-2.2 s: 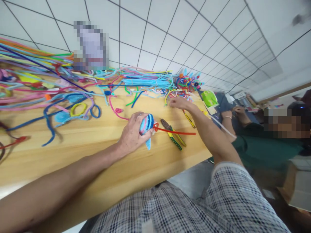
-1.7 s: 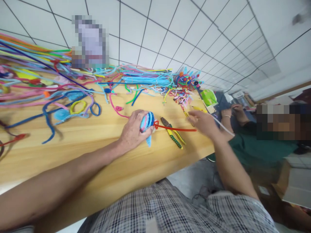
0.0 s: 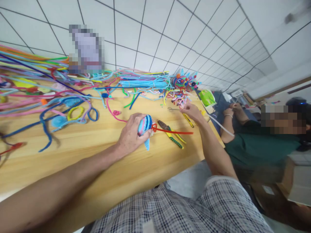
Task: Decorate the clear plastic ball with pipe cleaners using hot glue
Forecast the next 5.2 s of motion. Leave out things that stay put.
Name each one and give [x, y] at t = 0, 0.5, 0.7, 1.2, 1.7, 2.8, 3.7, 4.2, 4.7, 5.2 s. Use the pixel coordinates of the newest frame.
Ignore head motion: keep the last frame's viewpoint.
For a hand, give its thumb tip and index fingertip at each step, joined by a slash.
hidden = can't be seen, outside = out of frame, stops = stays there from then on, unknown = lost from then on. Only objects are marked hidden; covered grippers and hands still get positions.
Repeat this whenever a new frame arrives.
pliers with yellow and green handles: [170, 133] [170, 133] [170, 133] [170, 133] [170, 133] [169, 132] [183, 138] [169, 136] [162, 132] [163, 133]
left hand: [148, 129]/[147, 117] [147, 128]/[146, 117] [148, 128]/[147, 117] [148, 129]/[147, 116] [148, 129]/[147, 116] [147, 129]/[146, 117] [147, 129]/[145, 116] [148, 131]/[146, 117] [147, 133]/[147, 117] [150, 136]/[149, 118]
right hand: [180, 111]/[184, 111] [196, 124]/[199, 126] [200, 125]/[200, 127] [199, 123]/[196, 126] [196, 125]/[195, 128] [172, 137]/[173, 129] [178, 147]/[174, 140] [170, 140]/[173, 125] [162, 135]/[167, 120] [163, 134]/[165, 122]

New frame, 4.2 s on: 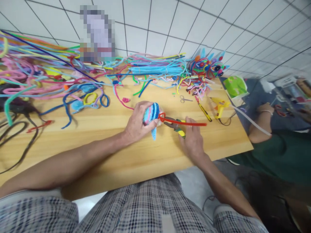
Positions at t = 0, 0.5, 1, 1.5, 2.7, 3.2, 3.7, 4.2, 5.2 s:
red pipe cleaner length: [185, 124] [188, 129] [192, 129] [192, 130] [187, 127] [189, 123] [187, 121] [189, 126] [185, 107]
pliers with yellow and green handles: [179, 128] [171, 123] [172, 125] [171, 124] [169, 124] [170, 123] [190, 125] stops
right hand: [180, 133]/[185, 116] [172, 126]/[178, 110] [173, 126]/[175, 112] [173, 125]/[175, 112] [169, 124]/[169, 118] [172, 125]/[174, 110] [187, 127]/[194, 115] [170, 124]/[169, 113] [168, 110]/[169, 116]

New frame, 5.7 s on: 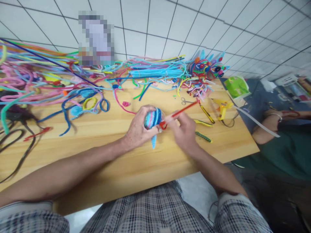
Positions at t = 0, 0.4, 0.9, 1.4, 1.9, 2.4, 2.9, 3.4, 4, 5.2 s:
red pipe cleaner length: [183, 110] [184, 100] [181, 104] stops
left hand: [160, 126]/[156, 112] [157, 126]/[154, 111] [156, 124]/[151, 109] [156, 124]/[151, 109] [157, 124]/[152, 109] [157, 125]/[153, 109] [157, 125]/[153, 109] [156, 125]/[153, 109] [157, 125]/[153, 109] [159, 126]/[156, 109]
right hand: [168, 115]/[169, 123] [181, 102]/[187, 109] [162, 129]/[161, 130] [200, 103]/[202, 103] [194, 91]/[194, 101] [189, 100]/[193, 101] [191, 103]/[194, 103] [191, 103]/[194, 104] [192, 104]/[194, 102] [165, 124]/[163, 121]

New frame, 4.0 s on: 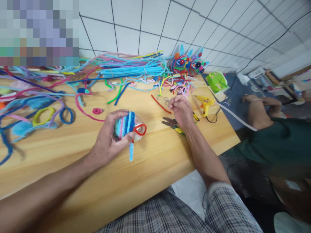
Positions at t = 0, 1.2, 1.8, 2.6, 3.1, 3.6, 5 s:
clear ball wrapped in blue and pink pipe cleaners: [126, 126] [129, 126] [131, 126] [132, 126] [129, 127] [142, 150] [129, 117]
left hand: [134, 134]/[127, 115] [137, 134]/[130, 115] [138, 135]/[133, 117] [139, 135]/[133, 117] [137, 132]/[134, 117] [144, 151]/[151, 125] [136, 122]/[134, 104]
right hand: [172, 105]/[175, 102] [143, 132]/[138, 129] [141, 130]/[139, 128] [144, 131]/[142, 126] [163, 107]/[167, 112] [159, 107]/[157, 108] unknown

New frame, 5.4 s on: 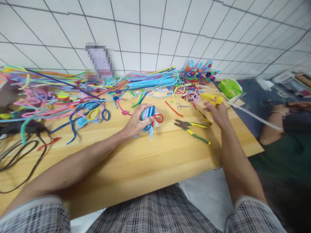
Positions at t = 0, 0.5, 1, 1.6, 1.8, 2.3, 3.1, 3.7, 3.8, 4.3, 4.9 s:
yellow hot glue gun: [213, 100] [181, 118] [179, 124] [175, 126] stops
right hand: [207, 103]/[205, 103] [176, 125]/[178, 126] [176, 129]/[173, 123] [174, 130]/[169, 125] stops

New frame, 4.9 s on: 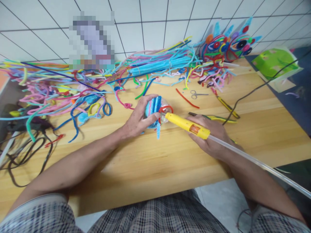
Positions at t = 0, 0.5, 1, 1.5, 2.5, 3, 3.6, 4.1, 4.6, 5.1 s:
clear ball wrapped in blue and pink pipe cleaners: [156, 109] [154, 109] [154, 110] [157, 110] [160, 112] [159, 113] stops
pliers with yellow and green handles: [208, 118] [208, 118] [208, 118] [211, 126] [192, 130] [181, 122] [180, 121] [182, 122] [181, 123] [183, 126]
yellow hot glue gun: [189, 126] [276, 76] [264, 96] stops
left hand: [160, 116]/[158, 97] [161, 118]/[156, 97] [163, 120]/[157, 98] [163, 120]/[159, 98] [165, 123]/[163, 100] [166, 124]/[164, 101] [165, 126]/[164, 101] [166, 125]/[164, 101] [165, 125]/[165, 102] [163, 125]/[165, 104]
right hand: [189, 130]/[179, 120] [246, 92]/[241, 90] [251, 104]/[260, 104] [207, 129]/[210, 116] [197, 127]/[195, 111] [195, 119]/[192, 101] [189, 118]/[190, 101] [189, 117]/[190, 104] [188, 118]/[188, 113] [188, 119]/[186, 117]

